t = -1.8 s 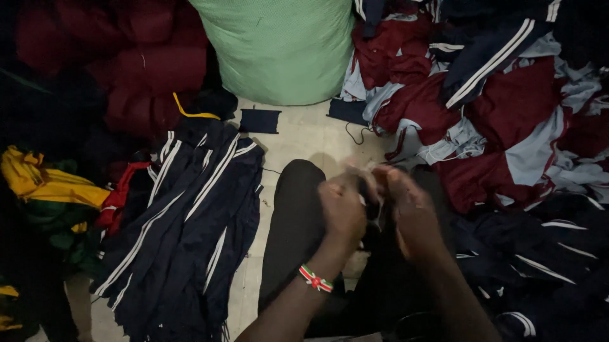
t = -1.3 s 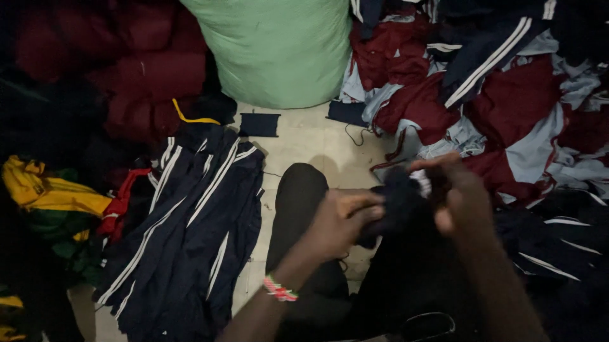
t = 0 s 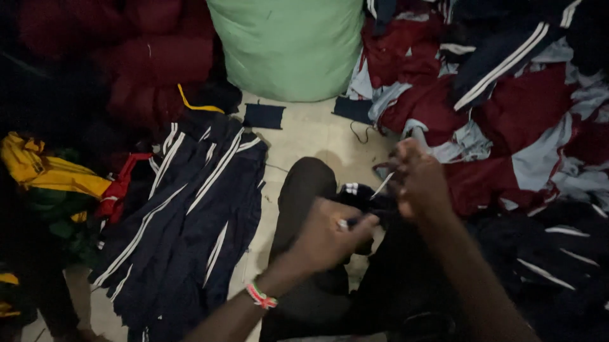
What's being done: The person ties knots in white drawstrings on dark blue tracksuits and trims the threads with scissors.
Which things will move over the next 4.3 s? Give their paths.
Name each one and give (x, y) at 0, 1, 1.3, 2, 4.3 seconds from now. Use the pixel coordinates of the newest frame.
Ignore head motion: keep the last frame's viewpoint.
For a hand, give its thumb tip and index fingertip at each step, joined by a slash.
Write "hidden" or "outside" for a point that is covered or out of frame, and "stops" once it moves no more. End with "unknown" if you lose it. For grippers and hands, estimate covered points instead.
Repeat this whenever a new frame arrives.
navy track pants with white stripes: (364, 211) (350, 228) (342, 234) (369, 199) (466, 202)
long metal threading needle: (383, 185) (384, 199) hidden hidden hidden
left hand: (363, 207)/(349, 231) (341, 241)/(327, 239) (315, 229)/(291, 242) (395, 229)/(399, 205) (442, 137)/(454, 158)
right hand: (431, 146)/(422, 150) (408, 183)/(406, 176) (438, 171)/(439, 152) (388, 187)/(394, 177) (511, 170)/(533, 185)

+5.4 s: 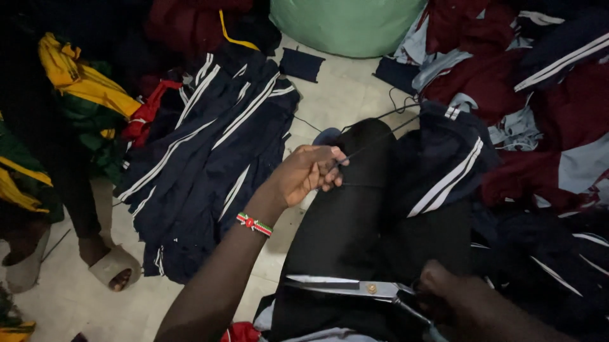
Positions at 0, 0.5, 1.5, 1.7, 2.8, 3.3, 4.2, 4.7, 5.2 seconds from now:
navy track pants with white stripes: (442, 169) (442, 169) (442, 169) (448, 172) (212, 165) (221, 163) stops
large metal scissors: (373, 290) (369, 162) (406, 276) (411, 291) stops
long metal threading needle: hidden hidden hidden hidden (420, 132) (460, 123) (409, 125) (415, 122) (416, 120)
dark drawstring cord: (366, 147) (348, 159) hidden hidden (385, 179) (384, 191) (388, 173) stops
left hand: (339, 151)/(346, 162) (343, 155)/(347, 165) (472, 144)/(471, 138) (470, 164)/(471, 128) (119, 245)/(108, 240) (444, 135)/(450, 131) (418, 109)/(419, 107) (422, 113)/(426, 111) (423, 112)/(427, 110)
right hand: (427, 286)/(423, 291) (384, 199)/(400, 191) (439, 170)/(439, 180) (407, 176)/(411, 187) (418, 135)/(409, 134) (452, 112)/(444, 120) (436, 103)/(438, 98) (433, 104)/(432, 102) (432, 105)/(435, 105)

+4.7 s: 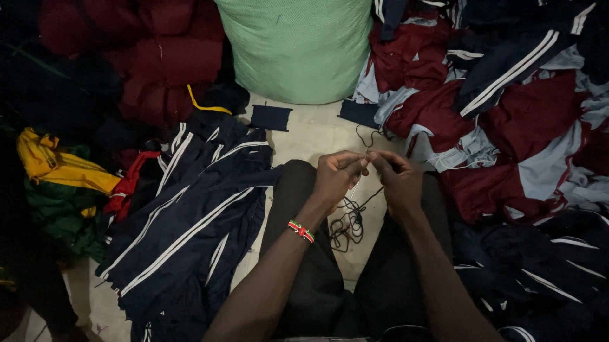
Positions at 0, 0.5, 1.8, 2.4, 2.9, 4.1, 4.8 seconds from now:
long metal threading needle: (362, 169) (362, 167) (361, 169) (362, 170) (361, 171) (369, 173) (586, 186)
dark drawstring cord: (348, 223) (347, 222) (344, 225) (347, 224) (345, 223) (361, 222) (468, 200)
left hand: (366, 161)/(369, 158) (366, 160)/(370, 157) (364, 165)/(368, 165) (365, 163)/(369, 163) (366, 167)/(367, 161) (385, 183)/(389, 179) (391, 213)/(385, 189)
right hand: (371, 153)/(371, 151) (371, 154)/(375, 152) (368, 159)/(369, 158) (370, 159)/(373, 162) (369, 160)/(367, 160) (386, 178)/(382, 158) (580, 208)/(558, 209)

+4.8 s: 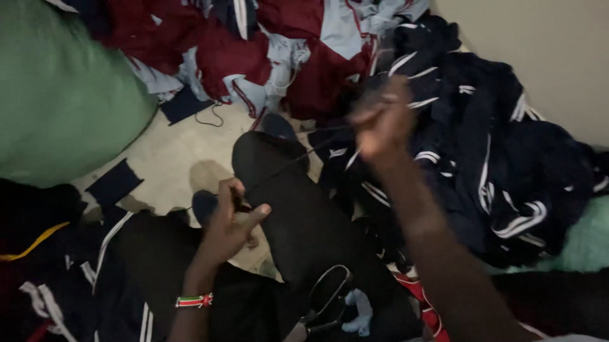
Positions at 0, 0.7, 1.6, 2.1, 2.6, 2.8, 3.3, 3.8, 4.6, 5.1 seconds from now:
navy track pants with white stripes: hidden (419, 134) (241, 74) (274, 143) (154, 176) (179, 191) (230, 213) (237, 206) (207, 219) (214, 218)
long metal threading needle: (385, 66) (449, 66) hidden hidden (162, 84) (168, 116) (183, 139) (202, 133) (182, 135) (202, 127)
dark drawstring cord: (285, 166) (271, 199) (247, 254) (198, 295) outside stops
left hand: (262, 210)/(245, 192) (308, 242)/(296, 227) (204, 154)/(207, 153) (213, 139)/(188, 130) (161, 180)/(134, 166) (183, 190)/(171, 199) (215, 216)/(211, 201) (207, 209)/(213, 198) (185, 209)/(167, 194) (164, 221)/(166, 207)
right hand: (395, 86)/(382, 99) (436, 97)/(448, 102) (290, 13)/outside (361, 57)/(359, 45) (184, 128)/(206, 111) (192, 168)/(218, 143) (209, 197)/(232, 168) (262, 189)/(254, 152) (245, 208)/(234, 172) (244, 185)/(242, 149)

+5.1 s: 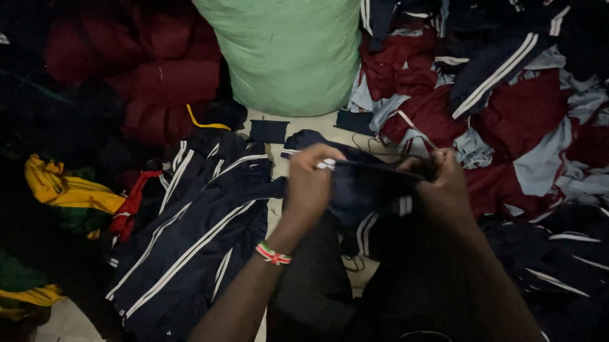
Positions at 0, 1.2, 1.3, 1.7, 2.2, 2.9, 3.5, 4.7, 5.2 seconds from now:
navy track pants with white stripes: (369, 195) (359, 224) (357, 225) (359, 231) (359, 231) (362, 232) (369, 239) (379, 228) (383, 224)
long metal threading needle: (414, 128) (406, 189) (401, 197) (391, 197) (392, 198) hidden hidden hidden hidden
left hand: (334, 171)/(348, 163) (358, 219)/(381, 199) (356, 220)/(380, 197) (362, 224)/(387, 191) (364, 226)/(391, 194) (381, 221)/(404, 191) (370, 212)/(373, 208) (383, 213)/(382, 217) (390, 202)/(389, 200)
right hand: (406, 188)/(430, 162) (440, 183)/(430, 189) (434, 191)/(432, 184) (418, 193)/(416, 188) (419, 196)/(414, 189) (393, 205)/(405, 198) (372, 215)/(375, 199) (406, 187)/(391, 207) (394, 217)/(404, 182)

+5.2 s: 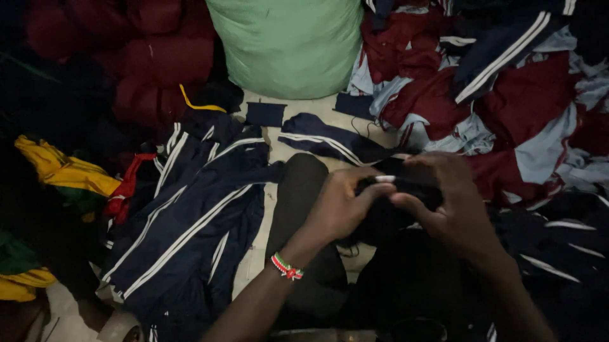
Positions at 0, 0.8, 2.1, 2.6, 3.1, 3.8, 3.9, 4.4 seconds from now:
navy track pants with white stripes: (385, 207) (376, 205) (389, 206) (394, 204) (403, 185) (385, 198) stops
left hand: (393, 185)/(392, 182) (342, 190)/(353, 171) (391, 188)/(388, 193) (373, 178)/(372, 182) (389, 172)/(361, 204) (362, 166)/(365, 156) (375, 171)/(374, 163) (346, 179)/(361, 163)
right hand: (396, 200)/(408, 163) (398, 189)/(393, 177) (398, 168)/(393, 185) (440, 177)/(440, 184) (445, 142)/(452, 146) (415, 162)/(415, 165) (399, 169)/(400, 157) (419, 165)/(426, 173)

